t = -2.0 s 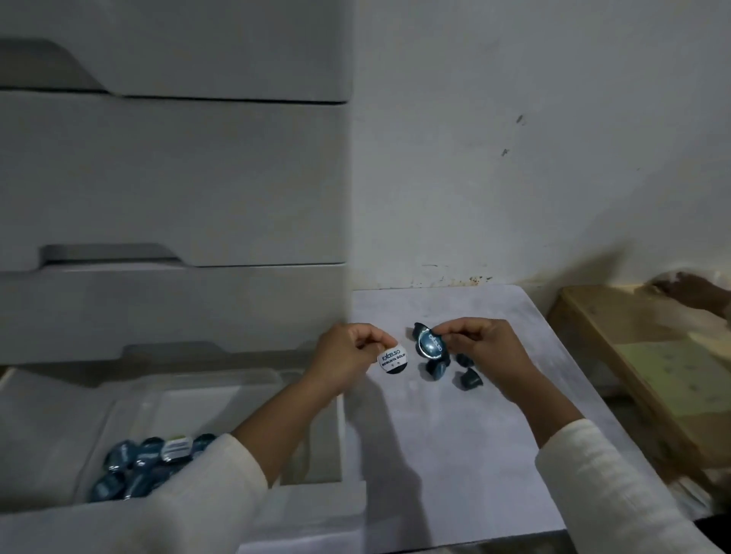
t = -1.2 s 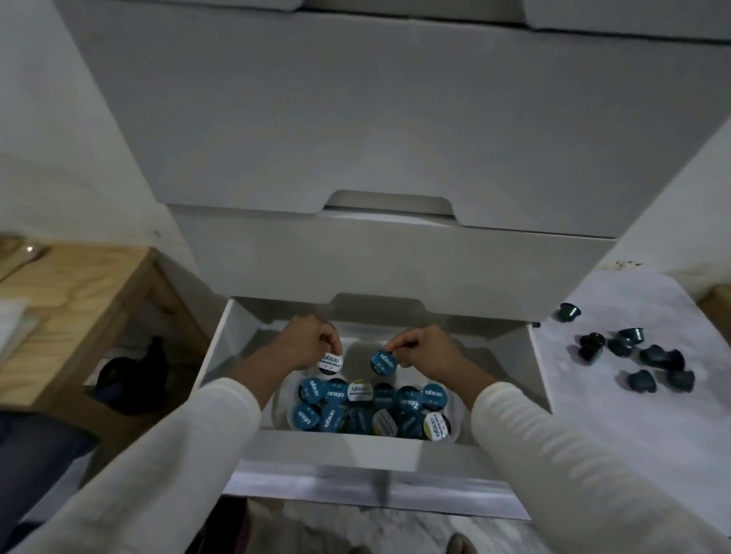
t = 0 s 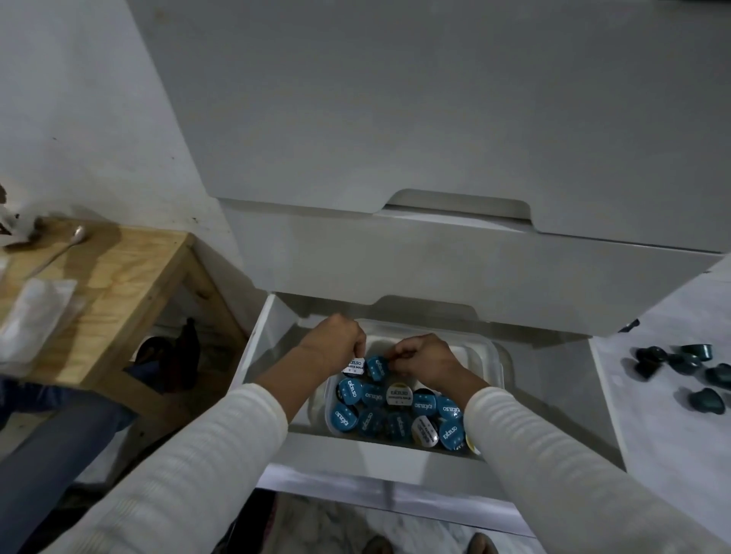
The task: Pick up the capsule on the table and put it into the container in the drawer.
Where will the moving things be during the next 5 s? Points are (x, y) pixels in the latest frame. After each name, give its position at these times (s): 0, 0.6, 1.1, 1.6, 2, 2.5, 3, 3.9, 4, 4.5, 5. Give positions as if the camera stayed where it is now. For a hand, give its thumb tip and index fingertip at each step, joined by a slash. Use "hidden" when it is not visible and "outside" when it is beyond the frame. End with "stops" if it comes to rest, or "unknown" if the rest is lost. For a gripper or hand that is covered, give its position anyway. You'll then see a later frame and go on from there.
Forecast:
teal-lidded capsule: (645, 367) (645, 367) (645, 367) (645, 367) (649, 370) (640, 367) (650, 365) (537, 378) (491, 373) (402, 362) (399, 373)
teal-lidded capsule: (706, 401) (706, 401) (706, 401) (706, 401) (706, 395) (686, 387) (684, 380) (633, 395) (583, 396) (441, 370) (427, 374)
left hand: (345, 346)/(361, 352) (401, 352)/(388, 323) (598, 370)/(580, 330) (708, 377)/(689, 353) (676, 374)/(661, 355) (658, 363)/(649, 353) (654, 357)/(664, 352) (538, 357)/(558, 366) (493, 353)/(511, 364) (400, 339)/(412, 348) (398, 352)/(409, 359)
right hand: (391, 366)/(387, 355) (423, 362)/(430, 334) (633, 384)/(625, 358) outside (717, 394)/(710, 383) (694, 401)/(688, 388) (705, 383)/(695, 373) (643, 385)/(644, 381) (592, 383)/(590, 380) (451, 358)/(440, 356) (437, 366)/(430, 360)

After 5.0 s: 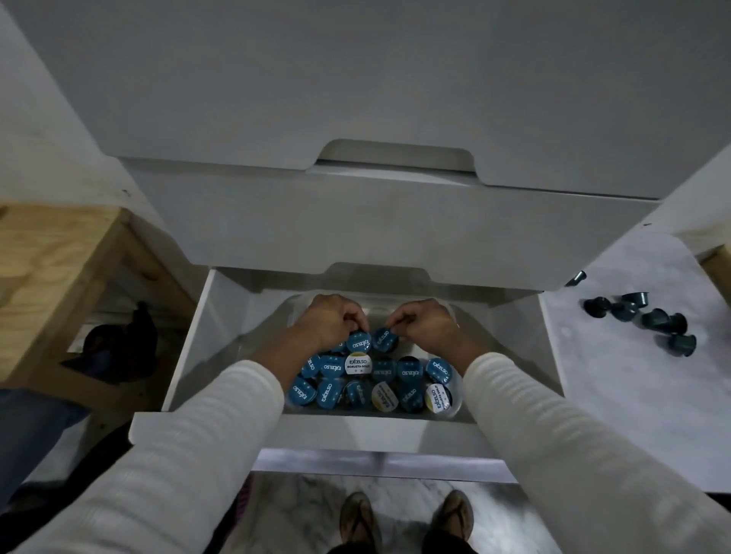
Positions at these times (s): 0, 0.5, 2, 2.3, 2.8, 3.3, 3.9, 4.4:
white-lidded capsule: (577, 278) (577, 278) (577, 278) (577, 278) (584, 265) (585, 260) (614, 259) (657, 258)
white-lidded capsule: (635, 299) (635, 299) (635, 299) (635, 299) (634, 291) (636, 292) (650, 281) (697, 264)
left hand: (356, 321)/(367, 326) (353, 320)/(355, 301) (621, 303)/(612, 302) (600, 272)/(592, 257) (598, 268)/(583, 274) (597, 259)/(586, 248) (605, 255)/(610, 253) (641, 246)/(650, 244)
right hand: (396, 332)/(389, 326) (390, 326)/(389, 303) (688, 318)/(675, 306) (663, 292)/(650, 279) (648, 295)/(633, 289) (644, 292)/(640, 290) (664, 281)/(658, 274) (713, 265)/(703, 255)

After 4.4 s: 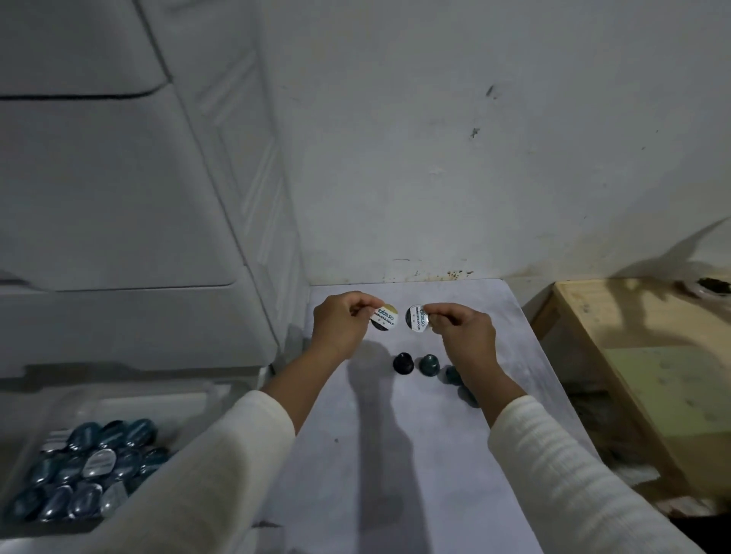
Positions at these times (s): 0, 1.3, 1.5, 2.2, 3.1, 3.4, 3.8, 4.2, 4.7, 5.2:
white-lidded capsule: (384, 316) (129, 440) (145, 425) (156, 432) stops
white-lidded capsule: (417, 319) (166, 434) (178, 421) (190, 428) (179, 430) stops
left hand: (367, 307)/(378, 304) (106, 426)/(123, 422) (125, 407)/(143, 405) (145, 419)/(157, 413) (114, 420)/(120, 382) (149, 449)/(151, 398) (288, 437)/(291, 380) (402, 397)/(400, 365) (398, 368)/(395, 351) (405, 351)/(405, 347)
right hand: (437, 318)/(425, 309) (167, 429)/(159, 424) (177, 415)/(173, 408) (184, 414)/(178, 414) (120, 429)/(150, 384) (139, 461)/(198, 406) (303, 441)/(329, 401) (440, 403)/(443, 378) (432, 368)/(426, 350) (424, 357)/(423, 349)

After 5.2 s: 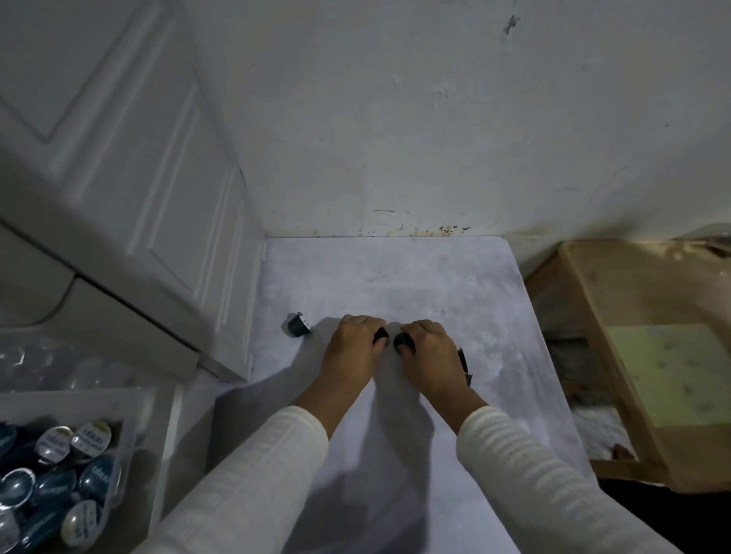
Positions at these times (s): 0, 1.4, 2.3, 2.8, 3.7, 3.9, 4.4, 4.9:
teal-lidded capsule: (380, 336) (360, 366) (346, 374) (42, 496) outside outside outside outside
teal-lidded capsule: (403, 342) (403, 394) (396, 383) (118, 523) outside outside (17, 399) outside
left hand: (382, 332)/(383, 324) (350, 372)/(355, 361) (320, 380)/(339, 366) outside outside outside outside outside
right hand: (405, 340)/(404, 328) (401, 406)/(401, 390) (414, 392)/(405, 381) (129, 553)/(115, 531) outside outside (17, 399)/(15, 390) outside

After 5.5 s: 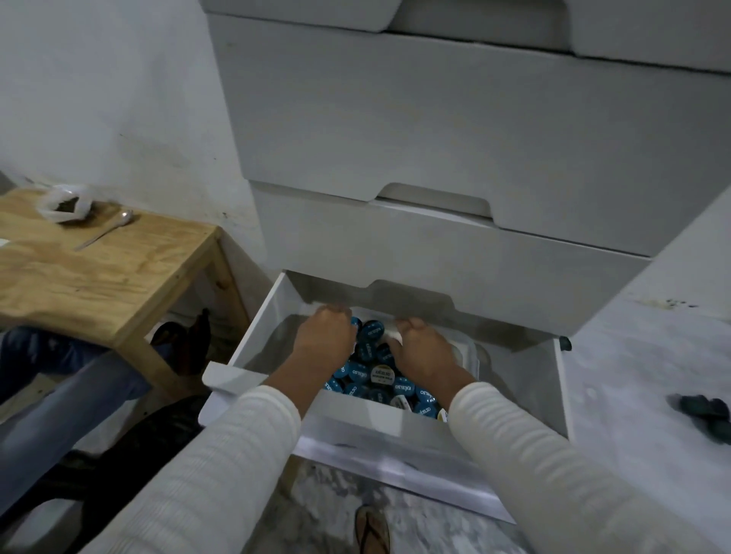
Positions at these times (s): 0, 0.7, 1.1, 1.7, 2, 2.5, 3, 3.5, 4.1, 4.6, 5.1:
white-lidded capsule: (694, 406) (694, 406) (694, 406) (694, 406) (698, 408) (678, 401) (665, 368) (649, 354) (514, 373) (388, 333) (395, 330)
teal-lidded capsule: (720, 430) (720, 430) (720, 430) (720, 430) (723, 432) (709, 430) (701, 390) (688, 341) (564, 367) (429, 342) (418, 338)
left hand: (353, 322)/(345, 315) (525, 420)/(514, 384) (688, 401)/(670, 369) outside (722, 406)/(710, 393) (677, 397)/(682, 396) (668, 365)/(669, 361) (648, 340)/(664, 338) (504, 361)/(521, 362) (376, 325)/(382, 318) (383, 318)/(387, 318)
right hand: (390, 333)/(397, 317) (564, 386)/(571, 359) (710, 410)/(706, 389) outside outside/(730, 423) outside/(720, 419) (730, 393)/(718, 385) (713, 342)/(704, 332) (588, 366)/(578, 356) (442, 342)/(439, 336) (430, 340)/(426, 335)

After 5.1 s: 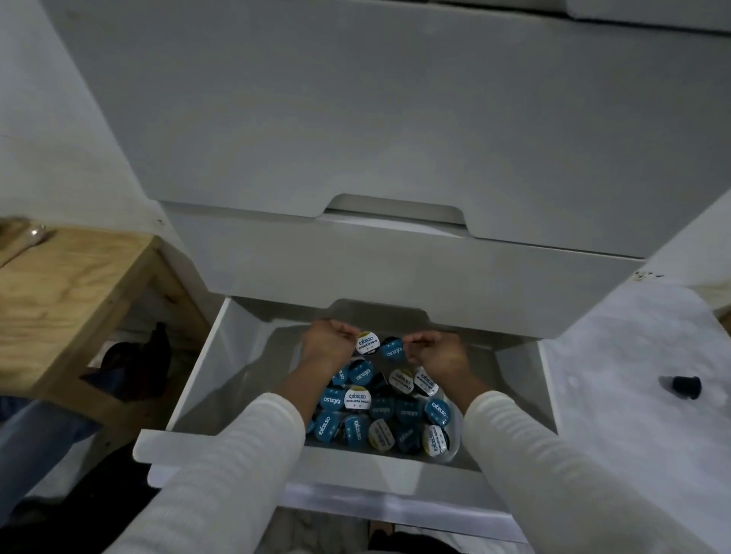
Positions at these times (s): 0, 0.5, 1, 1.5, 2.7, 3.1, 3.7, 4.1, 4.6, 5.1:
white-lidded capsule: (542, 332) (542, 332) (542, 332) (542, 332) (542, 332) (553, 326) (585, 336) (642, 330) (668, 331) (569, 396)
teal-lidded capsule: (686, 387) (686, 387) (686, 387) (686, 387) (683, 385) (657, 365) (648, 356) (674, 340) (698, 330) (617, 396)
left hand: (352, 333)/(357, 331) (349, 339)/(358, 342) (383, 355)/(380, 348) (517, 406)/(514, 375) (586, 346)/(563, 323) (558, 328)/(544, 317) (574, 334)/(580, 328) (626, 325)/(633, 317) (646, 325)/(657, 313) (548, 388)/(560, 374)
right hand: (406, 350)/(401, 345) (401, 348)/(395, 345) (424, 361)/(429, 333) (571, 381)/(563, 363) (706, 391)/(685, 369) (670, 365)/(660, 355) (670, 356)/(660, 347) (697, 343)/(693, 335) (727, 333)/(719, 323) (649, 410)/(645, 396)

